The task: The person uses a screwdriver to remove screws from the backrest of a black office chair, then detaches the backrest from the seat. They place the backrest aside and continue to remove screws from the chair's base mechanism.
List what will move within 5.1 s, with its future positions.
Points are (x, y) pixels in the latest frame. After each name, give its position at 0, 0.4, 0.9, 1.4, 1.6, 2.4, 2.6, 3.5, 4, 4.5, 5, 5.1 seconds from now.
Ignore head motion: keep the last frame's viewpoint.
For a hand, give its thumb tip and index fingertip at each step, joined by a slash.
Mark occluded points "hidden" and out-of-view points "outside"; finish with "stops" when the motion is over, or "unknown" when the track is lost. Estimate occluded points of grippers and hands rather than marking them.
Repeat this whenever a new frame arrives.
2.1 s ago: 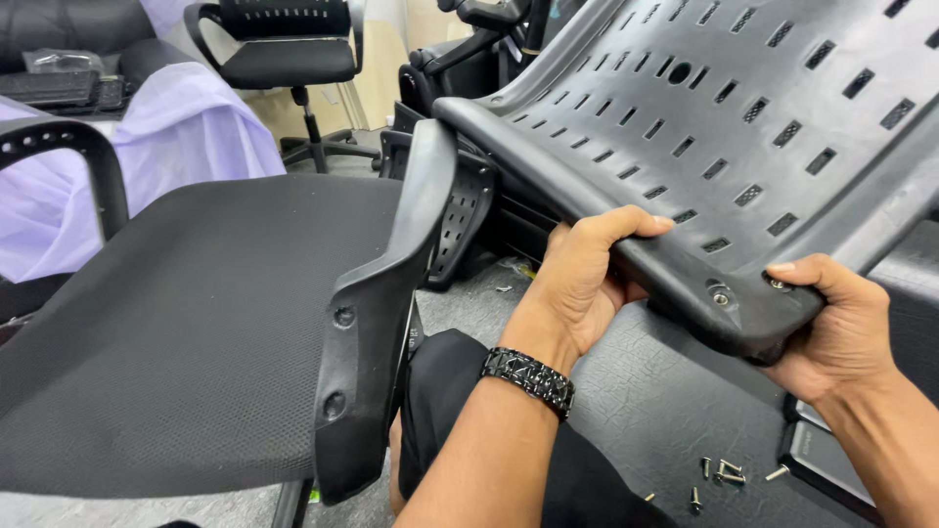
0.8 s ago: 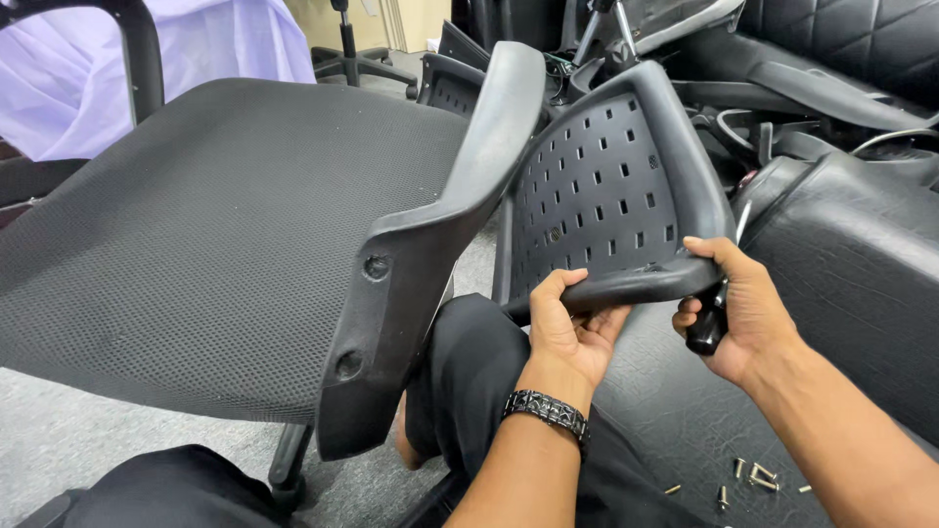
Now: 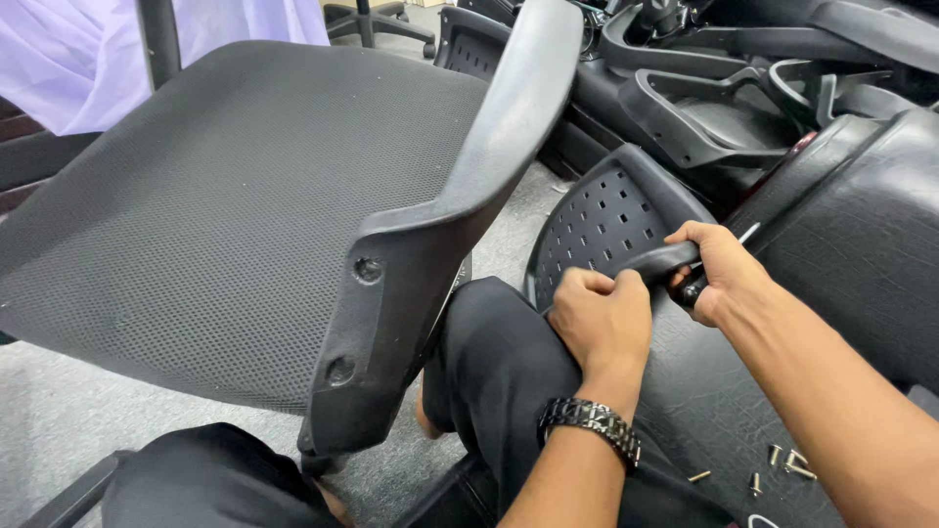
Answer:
black perforated chair backrest: (613, 227) (621, 240) (625, 229) (646, 219) (662, 206) (630, 230) (623, 236) (646, 224) (650, 228) (652, 228) (656, 223) (671, 222)
black-handled screwdriver: (700, 279) (727, 272) (724, 233) (673, 286) (681, 299) (677, 363) (679, 364) (679, 361) (679, 355) (678, 362) (685, 351) (691, 328)
left hand: (635, 282)/(611, 285) (580, 307)/(563, 293) (588, 278)/(581, 265) (641, 236)/(613, 226) (651, 220)/(622, 213) (613, 264)/(576, 262) (616, 248)/(577, 247) (624, 231)/(582, 262) (643, 239)/(602, 252) (656, 239)/(617, 253) (628, 245)/(587, 235) (653, 229)/(606, 225)
right hand: (674, 233)/(693, 243) (697, 224)/(692, 242) (714, 162)/(712, 197) (643, 255)/(648, 269) (650, 281)/(656, 293) (645, 348)/(651, 354) (647, 349)/(654, 360) (648, 346)/(656, 356) (651, 346)/(645, 358) (651, 346)/(643, 359) (653, 331)/(655, 343) (661, 307)/(662, 318)

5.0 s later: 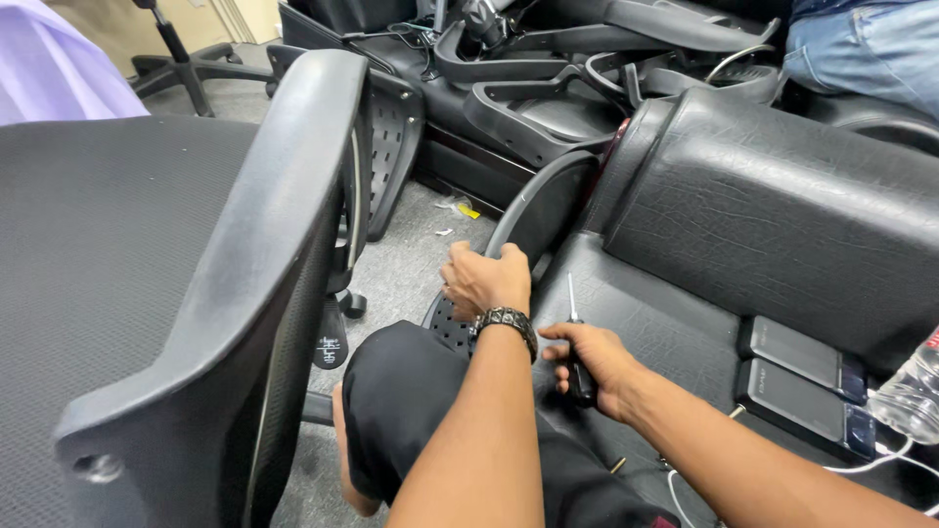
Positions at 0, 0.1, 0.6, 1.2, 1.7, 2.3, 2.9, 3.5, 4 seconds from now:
black perforated chair backrest: (525, 227) (533, 227) (493, 277) stops
black-handled screwdriver: (577, 342) (575, 321) (575, 230) (490, 248) (466, 253) (432, 258) (422, 261) (418, 273) (392, 295)
black office chair with armrests, no backrest: (117, 293) (117, 293) (117, 293) outside (22, 347) (62, 348) (100, 326) (89, 322) (69, 330)
left hand: (505, 253)/(467, 250) (519, 236)/(479, 239) (319, 143)/(292, 135) (268, 293)/(128, 333) (327, 287)/(273, 314) (353, 262)/(349, 291) (360, 247)/(368, 273) (259, 314)/(275, 340) (361, 340)/(333, 316)
right hand: (545, 331)/(550, 341) (545, 307)/(549, 316) (529, 225)/(533, 212) (443, 255)/(447, 224) (425, 255)/(440, 238) (395, 256)/(400, 228) (418, 227)/(394, 225) (333, 282)/(394, 265) (319, 273)/(362, 297)

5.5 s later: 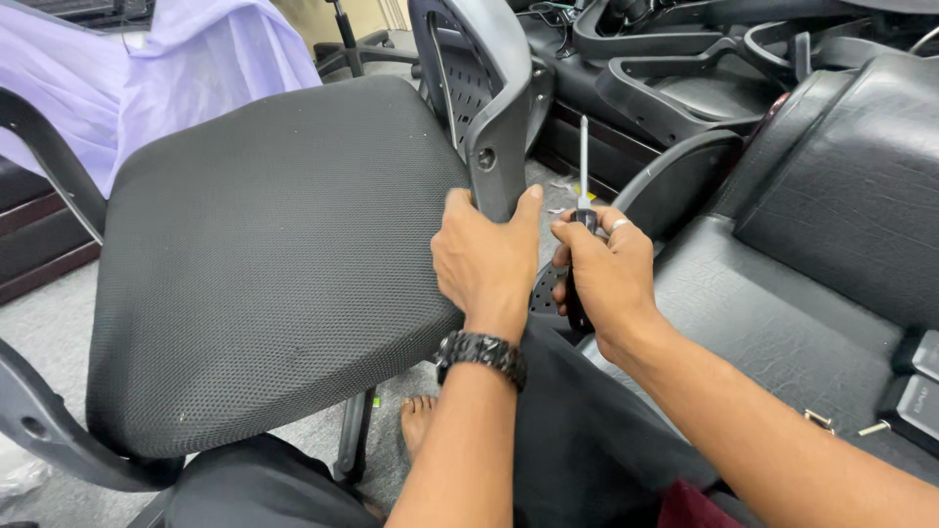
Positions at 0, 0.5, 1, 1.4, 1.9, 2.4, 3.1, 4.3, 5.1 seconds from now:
black-handled screwdriver: (582, 227) (562, 289) (552, 291) (532, 285) (504, 228) (510, 320) (524, 279) (781, 341) (794, 345)
black office chair with armrests, no backrest: (279, 264) (301, 262) (238, 275) (197, 283) (137, 306) (155, 301) (201, 276) (254, 241) (254, 241)
left hand: (533, 198)/(483, 212) (522, 134)/(480, 109) (462, 121)/(424, 103) (447, 117)/(403, 111) (456, 116)/(403, 105) (456, 139)/(406, 118) (450, 117)/(407, 96) (722, 302)/(709, 276) (545, 188)/(538, 183)
right hand: (559, 222)/(563, 224) (537, 268)/(537, 283) (523, 278)/(531, 282) (508, 271)/(514, 274) (504, 190)/(502, 202) (481, 278)/(489, 295) (508, 241)/(509, 259) (755, 338)/(797, 334) (628, 252)/(632, 232)

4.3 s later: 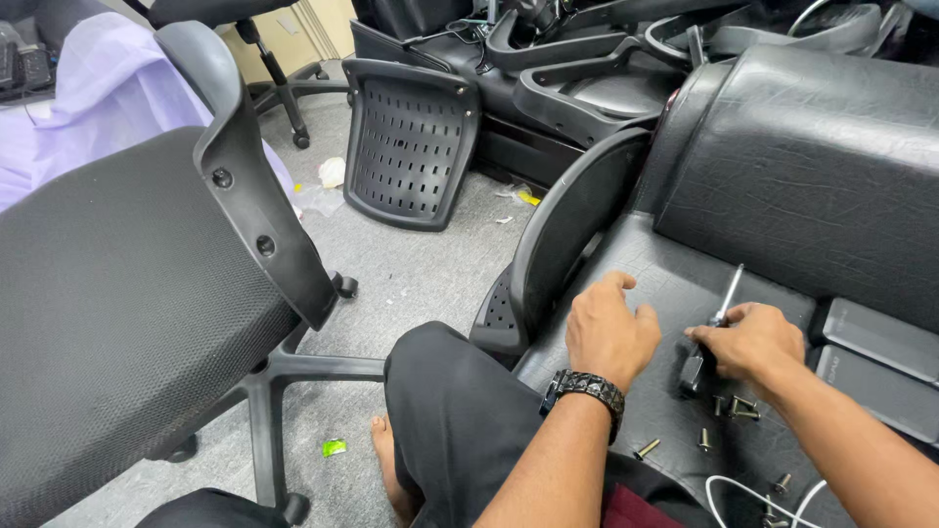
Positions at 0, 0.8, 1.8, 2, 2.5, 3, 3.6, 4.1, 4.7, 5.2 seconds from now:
black-handled screwdriver: (710, 334) (691, 353) (691, 353) hidden hidden hidden hidden hidden hidden hidden
black office chair with armrests, no backrest: (125, 315) (125, 315) (44, 344) (40, 340) outside outside outside outside outside outside
left hand: (641, 308)/(628, 283) (446, 219)/(441, 213) (326, 217)/(280, 216) (331, 229)/(284, 230) (269, 293)/(205, 285) (208, 341)/(40, 285) (241, 353)/(80, 312) (239, 340)/(66, 293) (157, 285)/outside (35, 326)/outside
right hand: (688, 334)/(728, 324) (540, 271)/(546, 249) (401, 310)/(406, 309) (402, 325)/(404, 331) (349, 320)/(343, 340) (290, 312)/(294, 325) (284, 319)/(236, 356) (247, 306)/(224, 330) (201, 248)/(208, 254) (97, 275)/(140, 241)

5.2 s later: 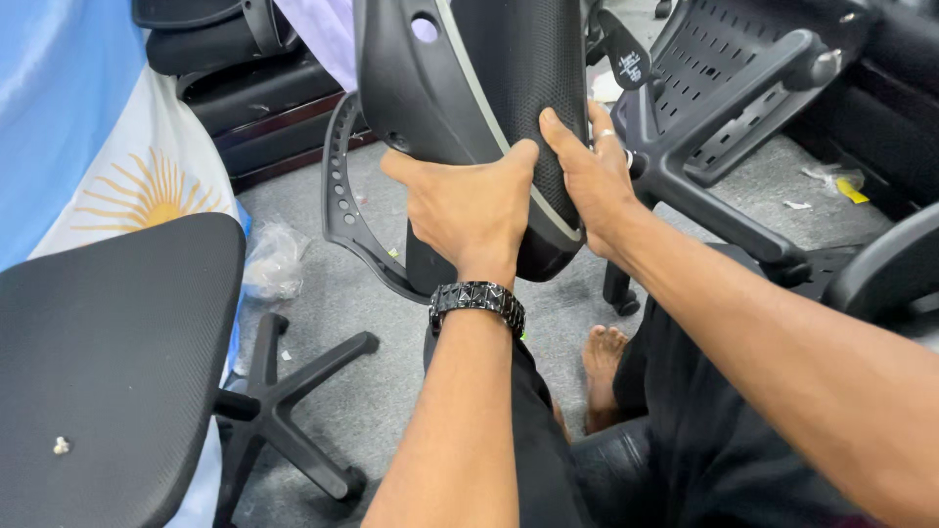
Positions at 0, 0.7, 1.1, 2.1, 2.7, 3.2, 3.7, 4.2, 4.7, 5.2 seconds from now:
black office chair with armrests, no backrest: (491, 125) (452, 182) (451, 197) (427, 186) (437, 230) (433, 217) (509, 249) (712, 367) (762, 463) (703, 417)
left hand: (525, 143)/(417, 152) (445, 224)/(390, 268) (442, 239)/(392, 291) (491, 236)/(406, 196) (478, 245)/(396, 236) (443, 230)/(354, 232) (423, 287)/(390, 261) (474, 476)/(451, 430) outside/(460, 490) (453, 403)/(366, 373)
right hand: (552, 119)/(561, 103) (461, 187)/(489, 147) (473, 191)/(487, 206) (526, 219)/(534, 227) (557, 204)/(540, 219) (565, 101)/(549, 115) unknown

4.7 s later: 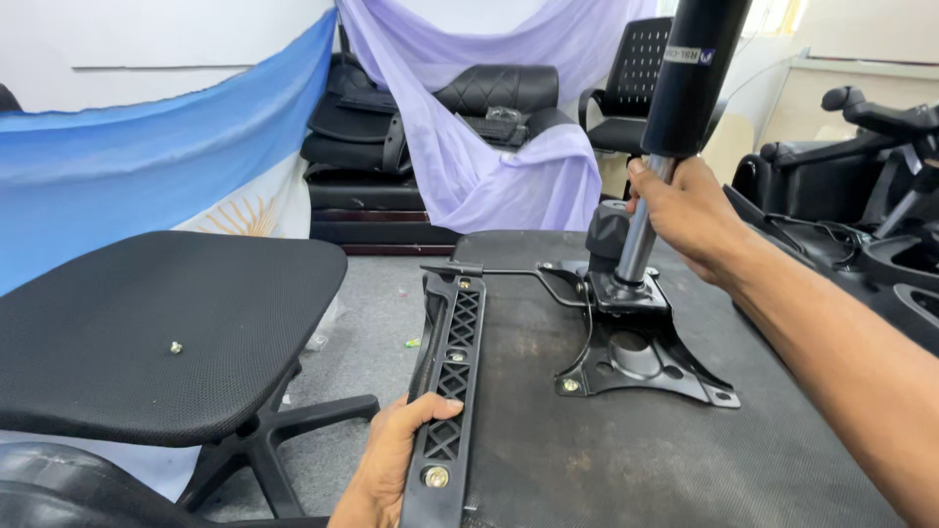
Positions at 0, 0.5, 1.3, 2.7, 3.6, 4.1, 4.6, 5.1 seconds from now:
black-handled screwdriver: hidden hidden hidden hidden (719, 264) (601, 255) (567, 256) (547, 255)
black office chair with armrests, no backrest: (631, 381) (612, 378) (599, 387) (618, 398) (609, 383) (597, 385) stops
left hand: (446, 407)/(456, 398) (461, 359)/(408, 340) (586, 308)/(540, 307) (578, 317)/(535, 318) (552, 322)/(528, 304) (546, 312)/(528, 288) stops
right hand: (627, 161)/(628, 178) (586, 173)/(591, 176) (569, 261)/(585, 229) outside (760, 229)/(754, 242) (595, 226)/(625, 210) (554, 232)/(588, 194) (522, 234)/(567, 193)

